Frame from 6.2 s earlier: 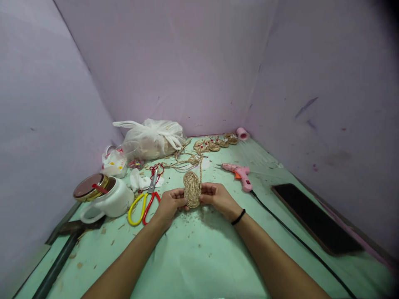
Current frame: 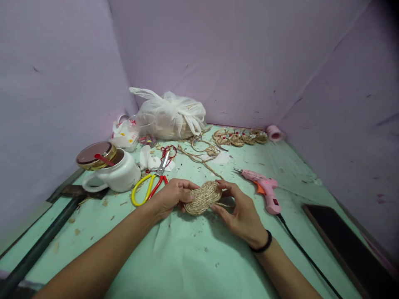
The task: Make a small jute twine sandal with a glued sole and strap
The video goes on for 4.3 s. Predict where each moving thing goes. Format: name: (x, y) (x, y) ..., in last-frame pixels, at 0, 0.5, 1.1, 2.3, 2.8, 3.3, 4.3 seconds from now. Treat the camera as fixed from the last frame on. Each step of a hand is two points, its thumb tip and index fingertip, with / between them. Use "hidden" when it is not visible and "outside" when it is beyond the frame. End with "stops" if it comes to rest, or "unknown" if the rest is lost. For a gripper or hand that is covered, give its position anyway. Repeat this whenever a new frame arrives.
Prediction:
woven jute sandal sole: (203, 198) (209, 196) (205, 197) (200, 201) (194, 203) (228, 149) (240, 260)
scissors with yellow and red handles: (156, 179) (156, 179) (156, 179) (156, 179) (158, 178) (160, 172) (213, 242)
length of jute twine: (210, 169) (218, 173) (218, 173) (218, 173) (218, 173) (209, 171) (226, 191)
left hand: (197, 199)/(201, 192) (200, 214)/(206, 205) (198, 211)/(201, 210) (180, 190)/(182, 182) (152, 191)/(156, 185) (150, 182)/(151, 167) (241, 266)/(225, 241)
right hand: (213, 205)/(217, 191) (209, 207)/(211, 192) (211, 210)/(210, 209) (222, 205)/(221, 204) (202, 205)/(191, 196) (222, 161)/(226, 155) (240, 268)/(229, 248)

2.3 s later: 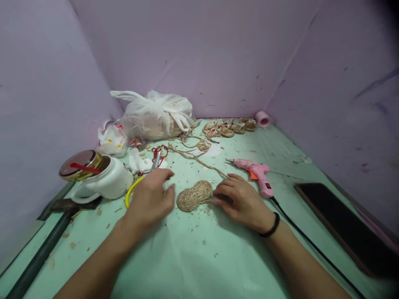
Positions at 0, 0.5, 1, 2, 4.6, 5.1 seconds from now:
woven jute sandal sole: (194, 196) (188, 199) (210, 140) (233, 248) (276, 258) (273, 259)
scissors with yellow and red handles: (153, 168) (150, 180) (150, 174) (200, 242) hidden outside
length of jute twine: (211, 167) (211, 167) (199, 166) (218, 182) stops
left hand: (171, 188)/(173, 180) (145, 193)/(149, 187) (140, 185)/(141, 169) (231, 254)/(217, 232) unknown
right hand: (215, 197)/(214, 197) (196, 200)/(185, 193) (206, 153)/(210, 147) (233, 256)/(223, 238) (261, 257)/(264, 236) unknown

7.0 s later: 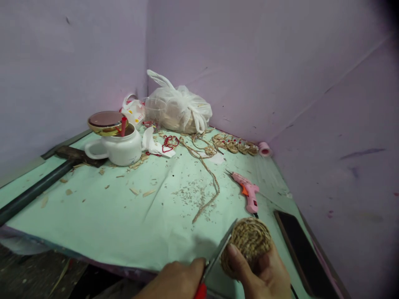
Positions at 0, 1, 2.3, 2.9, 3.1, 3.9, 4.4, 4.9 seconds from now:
woven jute sandal sole: (247, 246) (230, 190) (195, 180) stops
pink hot glue gun: (247, 189) (247, 189) (247, 186) (240, 190) (240, 189) (241, 194) (234, 195) (232, 195)
scissors with yellow and red handles: (209, 267) (177, 157) (167, 160) stops
left hand: (198, 293)/(203, 280) (183, 162)/(178, 159) (190, 180)/(192, 179) (188, 180)/(191, 180) (188, 180)/(192, 180) (188, 183)/(192, 183) stops
right hand: (231, 238)/(241, 222) (230, 193)/(217, 179) (251, 188)/(256, 193) (252, 193)/(248, 204) (237, 196)/(243, 204) (235, 204)/(231, 200) (230, 205)/(225, 202) (229, 205)/(225, 203)

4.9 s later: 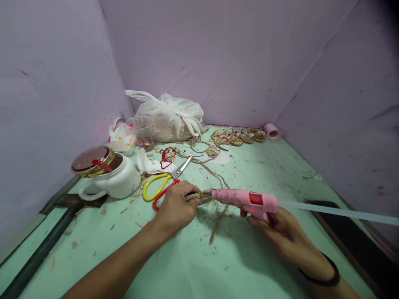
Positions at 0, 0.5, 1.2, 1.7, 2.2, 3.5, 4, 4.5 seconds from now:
pink hot glue gun: (250, 202) (250, 202) (251, 203) (252, 201) (248, 204) hidden (248, 207) (261, 203)

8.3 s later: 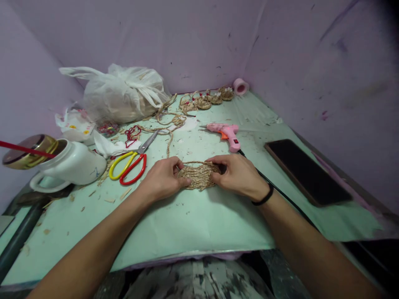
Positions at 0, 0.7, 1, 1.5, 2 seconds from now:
woven jute sandal sole: (198, 176) (196, 174) (196, 175) (199, 175) (193, 166)
left hand: (191, 181)/(183, 173) (190, 180)/(183, 175) (190, 180)/(182, 175) (193, 187)/(193, 174) (183, 168)/(185, 170)
right hand: (215, 174)/(206, 166) (209, 183)/(206, 183) (208, 184)/(207, 184) (206, 183)/(206, 183) (204, 180)/(199, 161)

